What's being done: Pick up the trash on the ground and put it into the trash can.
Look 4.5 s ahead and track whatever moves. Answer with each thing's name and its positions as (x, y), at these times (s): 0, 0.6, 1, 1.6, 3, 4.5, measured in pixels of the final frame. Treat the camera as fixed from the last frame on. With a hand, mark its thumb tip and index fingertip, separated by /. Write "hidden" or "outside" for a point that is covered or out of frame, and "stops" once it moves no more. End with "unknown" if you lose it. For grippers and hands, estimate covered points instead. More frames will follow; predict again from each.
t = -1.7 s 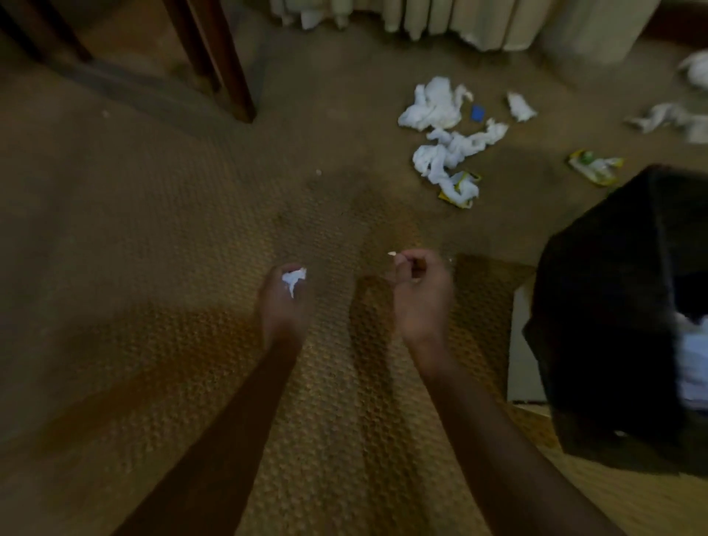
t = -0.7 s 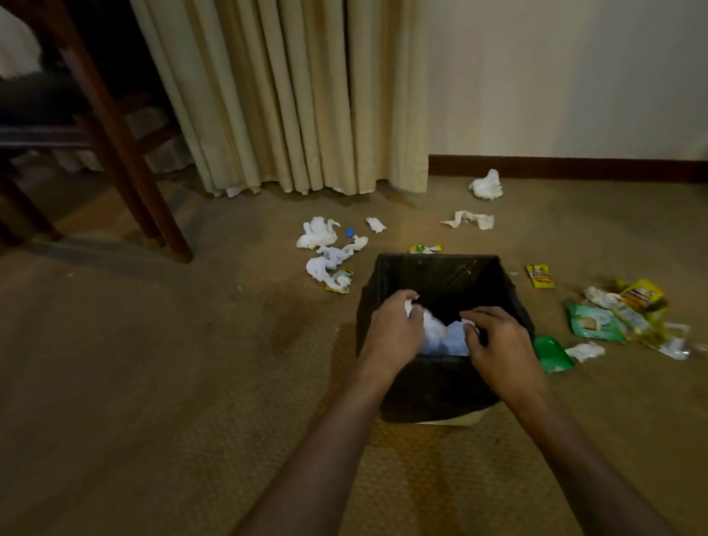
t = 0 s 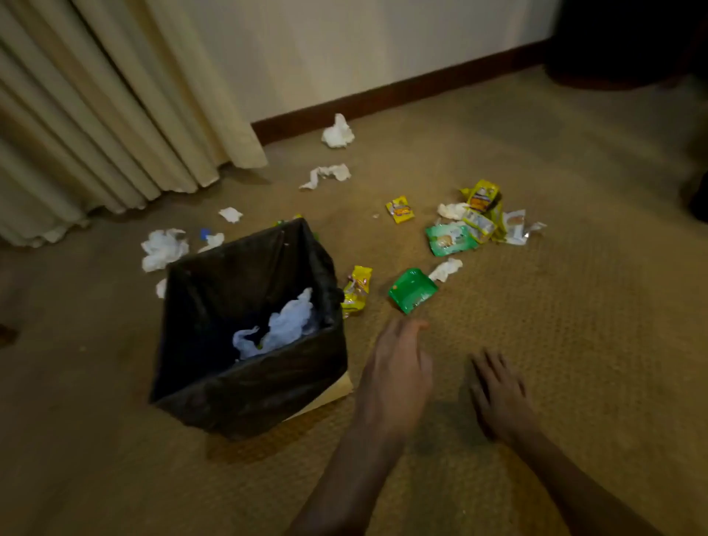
green snack wrapper: (412, 290) (412, 290) (421, 285) (420, 292) (418, 299) (422, 307)
small twisted white tissue: (446, 270) (446, 270) (446, 270) (446, 270) (445, 277) (454, 247)
left hand: (423, 344)/(428, 316) (427, 316)/(410, 288) (424, 306)/(404, 285) (405, 296)/(403, 302) (413, 307)/(400, 305) (413, 314)/(400, 303)
right hand: (472, 381)/(477, 353) (471, 389)/(473, 359) (471, 391)/(475, 357) (472, 397)/(475, 365) (451, 279)/(448, 277) (451, 254)/(460, 252)

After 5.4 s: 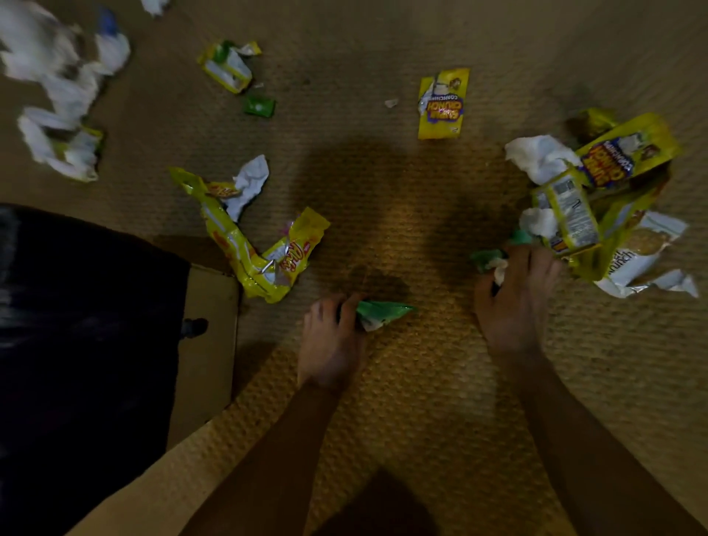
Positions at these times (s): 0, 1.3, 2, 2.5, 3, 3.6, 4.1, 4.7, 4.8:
green snack wrapper: (382, 314) (394, 301) (263, 237) outside (55, 371) (55, 371) (55, 371) hidden hidden
small twisted white tissue: (499, 271) (502, 362) (473, 377) outside hidden hidden hidden hidden hidden
mint green cracker wrapper: (492, 255) hidden (472, 430) hidden hidden hidden hidden hidden hidden
white oat biscuit wrapper: (639, 253) (639, 253) (639, 253) (639, 253) (639, 253) (639, 253) (639, 253) (599, 250) (606, 257)
left hand: (362, 329)/(355, 301) (368, 335)/(366, 306) (166, 334)/(183, 324) outside outside (247, 346)/(274, 328) (459, 312)/(429, 259) (443, 314)/(426, 264) (440, 315)/(423, 265)
right hand: (489, 270)/(504, 252) (490, 350)/(476, 357) (476, 331)/(499, 385) outside outside (520, 349)/(497, 312) (583, 299)/(607, 254) (590, 281)/(606, 271) (602, 283)/(607, 283)

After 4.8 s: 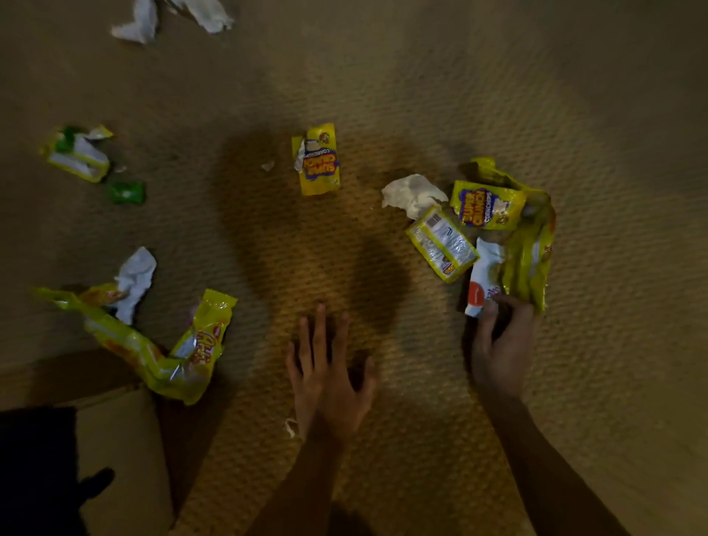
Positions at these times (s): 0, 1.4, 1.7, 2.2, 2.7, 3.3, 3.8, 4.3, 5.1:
yellow Super Crunch packet: (487, 207) (478, 202) (503, 201) hidden hidden hidden hidden hidden hidden
long yellow snack wrapper: (531, 245) (494, 247) (496, 243) (496, 284) (478, 272) (482, 306) (512, 305) (530, 313) (524, 309)
white oat biscuit wrapper: (485, 279) (482, 280) (482, 280) (482, 280) (488, 245) (493, 280) (490, 309) (510, 309) (470, 286)
yellow packet with barcode: (442, 242) (442, 242) (442, 242) (442, 242) (442, 242) (442, 242) (442, 242) (442, 256) (429, 259)
left hand: (367, 359)/(339, 314) (363, 359)/(337, 313) (364, 358)/(338, 312) (363, 359)/(337, 313) (363, 359)/(338, 314) (364, 355)/(338, 311) (452, 264)/(435, 208) (488, 298)/(451, 242) (448, 285)/(440, 260)
right hand: (488, 299)/(493, 295) (463, 220)/(502, 176) (493, 217)/(507, 175) (537, 284)/(528, 261) (459, 297)/(495, 276) (470, 312)/(497, 298) (515, 312)/(508, 303) (533, 317)/(524, 311) (528, 315)/(525, 309)

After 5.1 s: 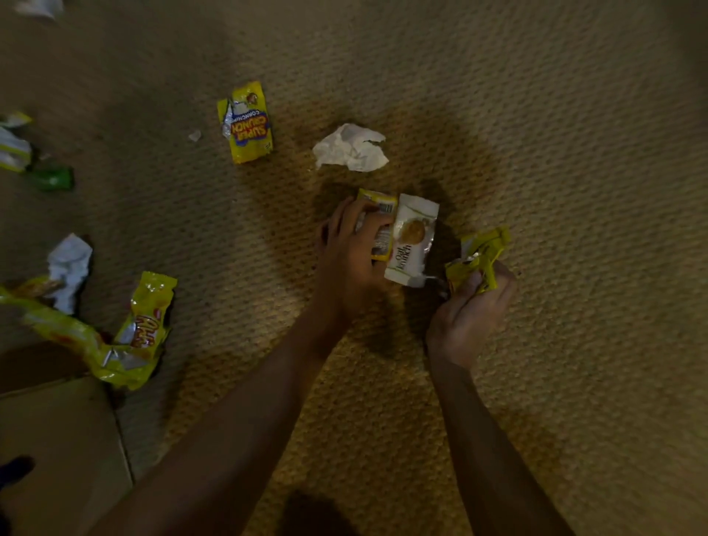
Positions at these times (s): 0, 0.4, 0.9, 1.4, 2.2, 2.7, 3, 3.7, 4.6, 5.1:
long yellow snack wrapper: (479, 261) (468, 256) (461, 256) (457, 256) (449, 266) outside hidden outside stops
white oat biscuit wrapper: (412, 240) (390, 260) (370, 281) (357, 183) (288, 254) outside outside outside stops
yellow packet with barcode: (378, 219) (372, 237) (357, 242) (344, 204) (281, 255) outside outside outside stops
crumpled white tissue: (351, 148) (351, 148) (351, 148) (351, 148) (283, 242) outside outside hidden hidden hidden
left hand: (395, 243)/(388, 218) (397, 272)/(389, 228) (379, 315)/(367, 245) (332, 204)/(340, 157) (280, 279)/(262, 275) outside outside outside unknown
right hand: (480, 266)/(481, 261) (468, 271)/(476, 258) (461, 270)/(471, 255) (452, 275)/(466, 250) (444, 293)/(457, 275) outside/(5, 519) outside outside outside (262, 363)/(242, 319)

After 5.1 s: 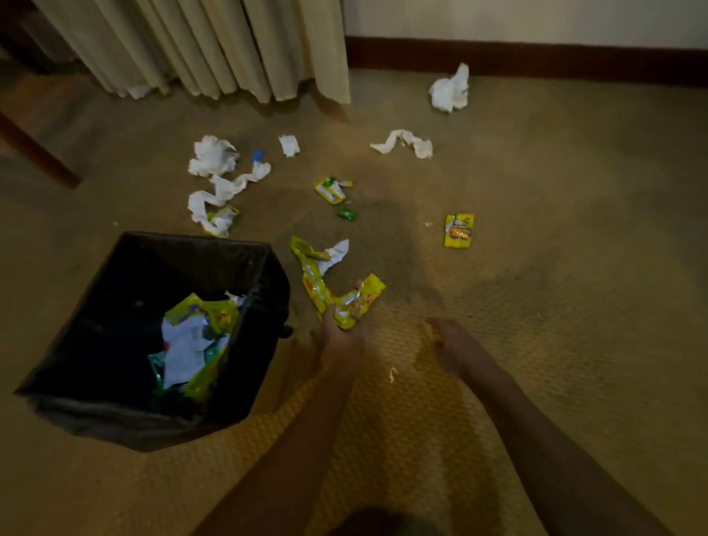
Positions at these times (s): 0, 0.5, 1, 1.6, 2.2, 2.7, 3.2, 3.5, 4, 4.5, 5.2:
yellow wrapper with red lettering: (366, 294) (366, 294) (404, 277) stops
long yellow snack wrapper: (314, 282) (314, 282) (314, 282) (320, 292) (328, 279) (344, 279) (358, 299) (352, 295) (352, 254) (338, 253) (354, 266)
left hand: (363, 322)/(343, 307) (336, 344)/(332, 325) (338, 348)/(336, 319) (351, 338)/(339, 335) (360, 322)/(350, 302) (353, 302)/(335, 283) (363, 321)/(344, 310) (359, 312)/(348, 309) (364, 259)/(345, 241) (348, 262)/(337, 267) (380, 290)/(346, 267)
right hand: (436, 345)/(427, 320) (373, 323)/(363, 282) (394, 303)/(401, 288) (405, 287)/(408, 270) (411, 291)/(413, 273) (407, 289)/(410, 273) (408, 290)/(409, 274) stops

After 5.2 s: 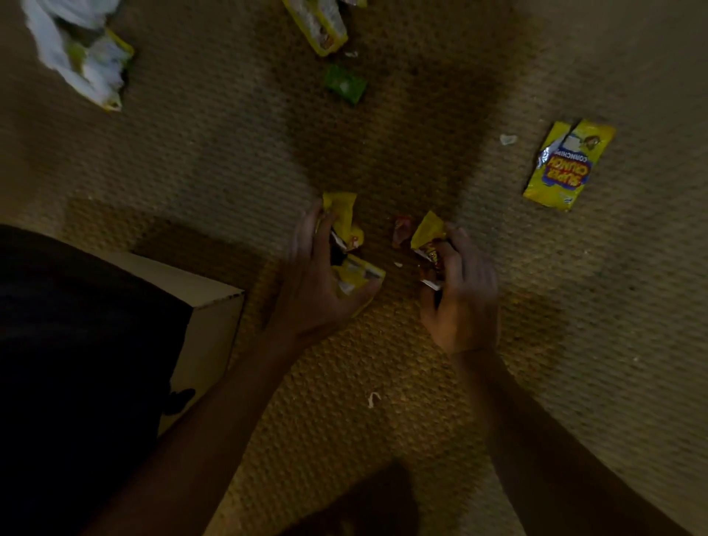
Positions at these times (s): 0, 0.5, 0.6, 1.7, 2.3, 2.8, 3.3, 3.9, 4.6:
yellow wrapper with red lettering: (429, 240) (429, 240) (429, 239) (433, 245) (439, 262) (424, 258) (431, 249) (425, 252) (451, 247)
long yellow snack wrapper: (342, 221) (347, 231) (349, 231) (351, 241) (341, 253) stops
small yellow packet with barcode: (361, 273) (350, 282) (351, 282) (356, 277) (359, 270) stops
small red candy wrapper: (403, 231) (403, 231) (403, 231) (403, 231) (403, 231) (393, 233) (391, 249) (387, 249) (435, 232)
left hand: (379, 276)/(331, 211) (357, 253)/(332, 224) (360, 251)/(348, 211) (346, 242)/(350, 223) (347, 246)/(334, 241) stops
right hand: (426, 279)/(439, 242) (428, 278)/(440, 240) (429, 278)/(440, 239) (434, 269)/(447, 223) (426, 239)/(431, 214) (394, 258)/(409, 216) (411, 241)/(418, 227) (390, 246)/(389, 221) (441, 235)/(424, 219)

